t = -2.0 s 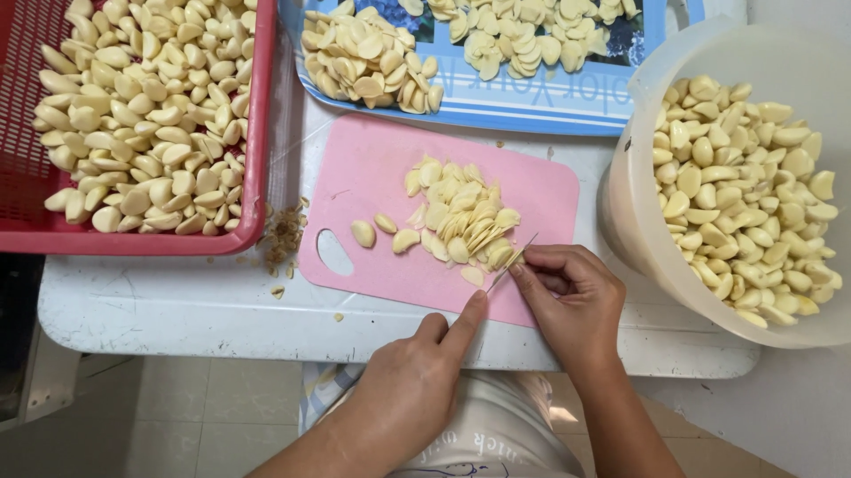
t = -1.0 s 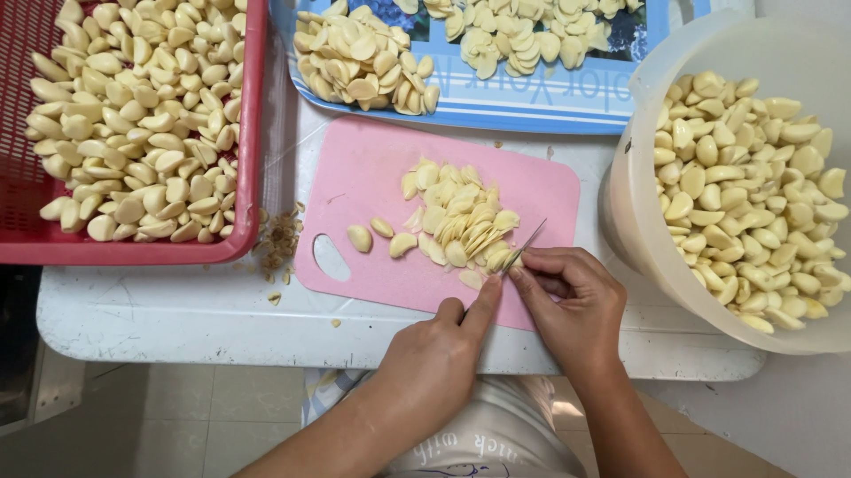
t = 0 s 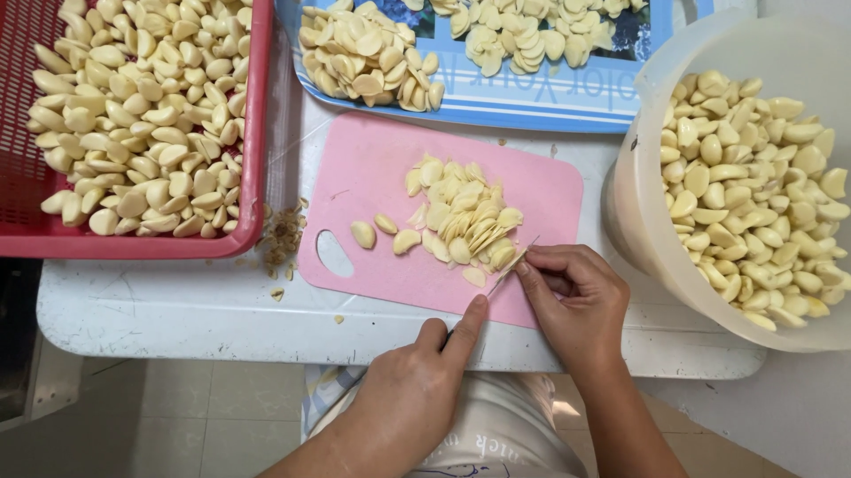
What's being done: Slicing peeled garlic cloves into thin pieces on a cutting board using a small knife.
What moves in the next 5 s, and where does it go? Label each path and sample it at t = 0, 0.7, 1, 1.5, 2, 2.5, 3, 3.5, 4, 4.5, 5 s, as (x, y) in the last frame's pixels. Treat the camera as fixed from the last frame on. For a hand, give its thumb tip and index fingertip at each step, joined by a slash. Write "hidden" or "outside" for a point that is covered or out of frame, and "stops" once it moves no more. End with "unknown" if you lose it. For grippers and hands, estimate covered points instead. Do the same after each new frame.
small black-handled knife: (492, 291) (499, 282) (499, 278) (494, 289) (497, 286) (506, 271) (496, 282) (495, 289) (503, 277) (494, 286) (491, 292)
left hand: (436, 377)/(477, 300) (445, 365)/(488, 287) (451, 359)/(487, 283) (438, 376)/(481, 296) (443, 372)/(483, 293) (458, 352)/(493, 279) (445, 368)/(484, 291) (441, 375)/(484, 296) (453, 358)/(491, 284) (448, 363)/(481, 291) (439, 381)/(478, 300)

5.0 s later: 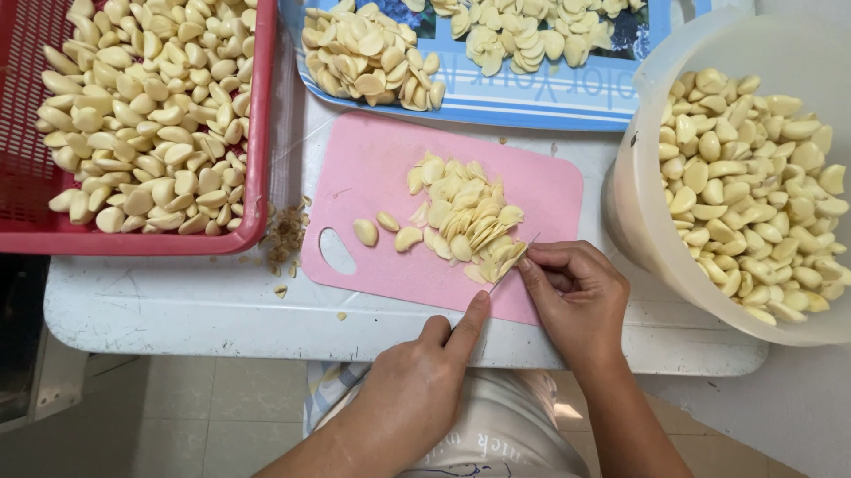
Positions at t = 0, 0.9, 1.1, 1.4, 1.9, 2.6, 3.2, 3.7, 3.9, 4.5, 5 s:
small black-handled knife: (492, 288) (506, 270) (509, 266) (494, 282) (493, 288) (498, 282) (511, 264) (497, 283) (492, 290) (499, 283) (506, 273)
left hand: (440, 377)/(479, 296) (455, 354)/(495, 278) (463, 344)/(499, 273) (447, 358)/(483, 287) (443, 376)/(481, 293) (451, 367)/(488, 288) (468, 342)/(501, 271) (447, 367)/(485, 289) (441, 375)/(481, 296) (453, 367)/(489, 289) (459, 356)/(494, 279)

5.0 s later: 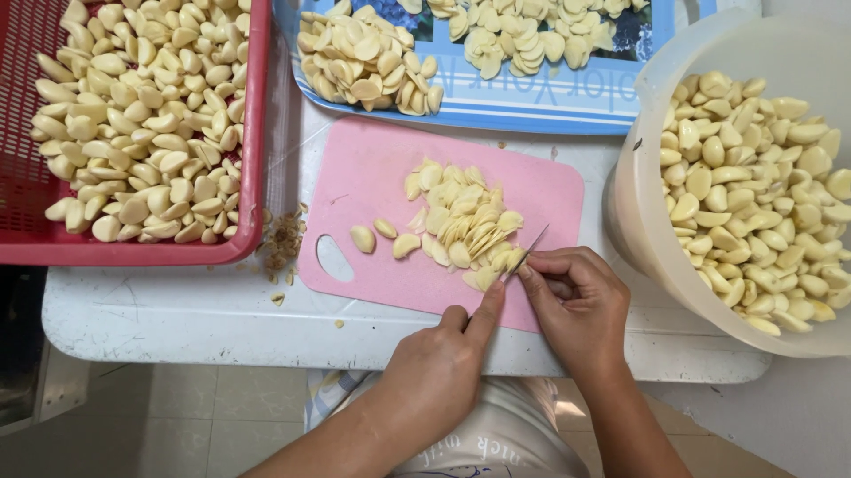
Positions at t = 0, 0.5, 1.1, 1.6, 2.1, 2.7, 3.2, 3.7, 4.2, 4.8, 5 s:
small black-handled knife: (505, 279) (493, 284) (461, 275) (437, 280) (452, 286) (441, 298) (439, 281) (436, 280) (422, 285) (426, 289) (431, 311)
peeled garlic clove: (523, 264) (517, 268) (496, 252) (481, 240) hidden hidden hidden hidden hidden hidden hidden
thin garlic slice: hidden hidden hidden hidden hidden hidden hidden outside (356, 38) hidden hidden
left hand: (457, 363)/(493, 285) (438, 359)/(479, 289) (417, 333)/(447, 288) (405, 329)/(431, 289) (408, 341)/(442, 301) (418, 335)/(431, 295) (414, 323)/(430, 283) (411, 320)/(427, 280) (402, 328)/(415, 290) (391, 350)/(423, 297) (399, 362)/(423, 319)
right hand: (523, 269)/(529, 265) (514, 274)/(528, 268) (505, 257)/(509, 246) (485, 242)/(493, 239) (502, 68)/(508, 96) (564, 29)/outside outside outside (356, 43)/(341, 25) (462, 251)/(464, 243) (476, 214)/(464, 202)

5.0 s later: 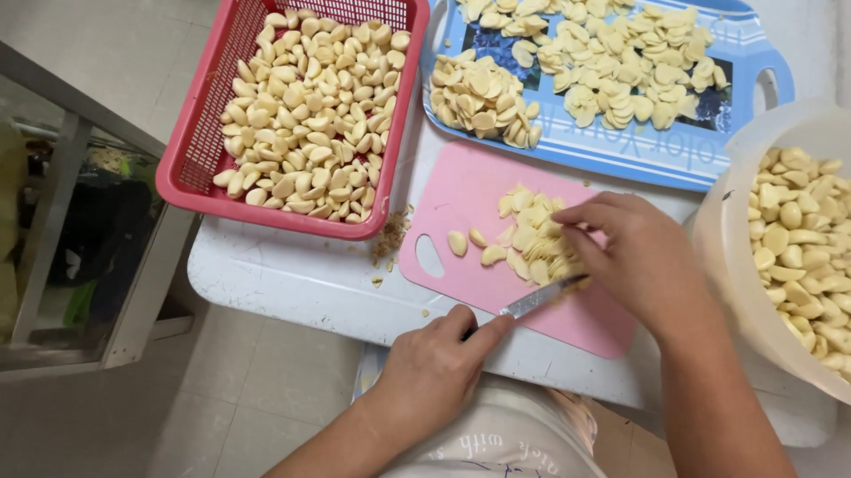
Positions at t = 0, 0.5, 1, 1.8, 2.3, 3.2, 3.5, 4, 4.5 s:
small black-handled knife: (513, 311) (492, 366) (556, 305) (566, 310) (569, 311) (572, 304) (565, 307) stops
peeled garlic clove: (493, 255) (518, 248) (608, 288) (601, 286) stops
left hand: (477, 352)/(505, 316) (446, 393)/(485, 371) (534, 338)/(547, 302) (542, 346)/(560, 315) (537, 354)/(558, 315) (539, 348)/(564, 306) (530, 355)/(553, 312) (533, 360)/(556, 315) (535, 361)/(557, 314)
right hand: (566, 233)/(554, 222) (517, 264)/(509, 241) (631, 293)/(627, 283) (612, 292)/(616, 278) (602, 288)/(614, 278) stops

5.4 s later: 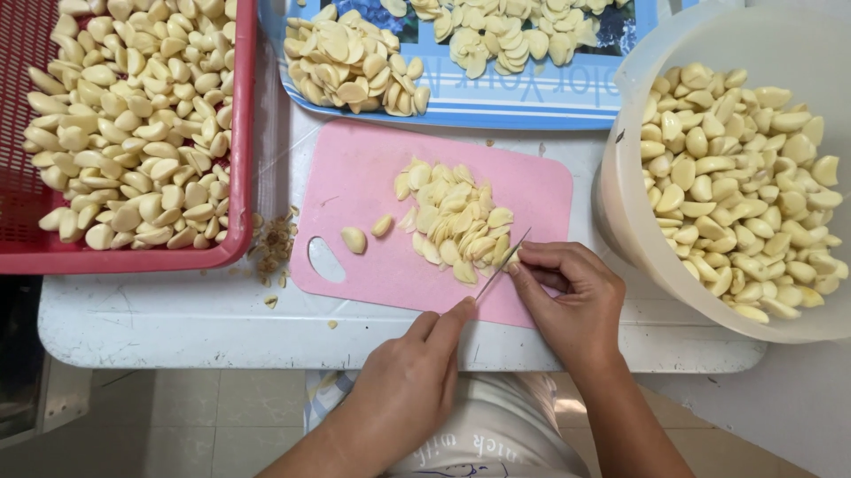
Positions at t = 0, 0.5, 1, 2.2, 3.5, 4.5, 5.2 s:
left hand: (452, 352)/(470, 300) (446, 368)/(465, 308) (449, 372)/(466, 308) (451, 369)/(467, 308) (452, 351)/(471, 301) (455, 364)/(472, 308) (455, 363)/(473, 304)

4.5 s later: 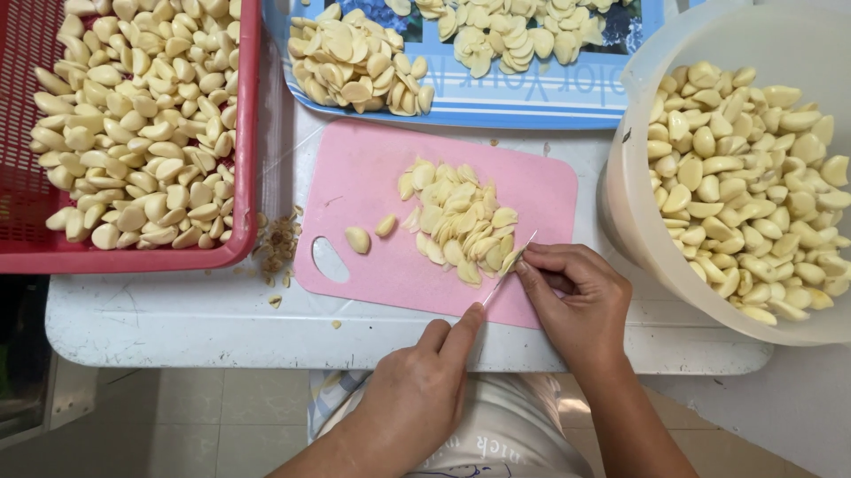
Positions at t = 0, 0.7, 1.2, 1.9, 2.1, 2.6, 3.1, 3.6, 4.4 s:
left hand: (459, 364)/(476, 308) (459, 362)/(477, 304) (455, 370)/(473, 308) (452, 372)/(482, 305) (457, 365)/(486, 295) (437, 384)/(468, 313) (448, 381)/(467, 317) stops

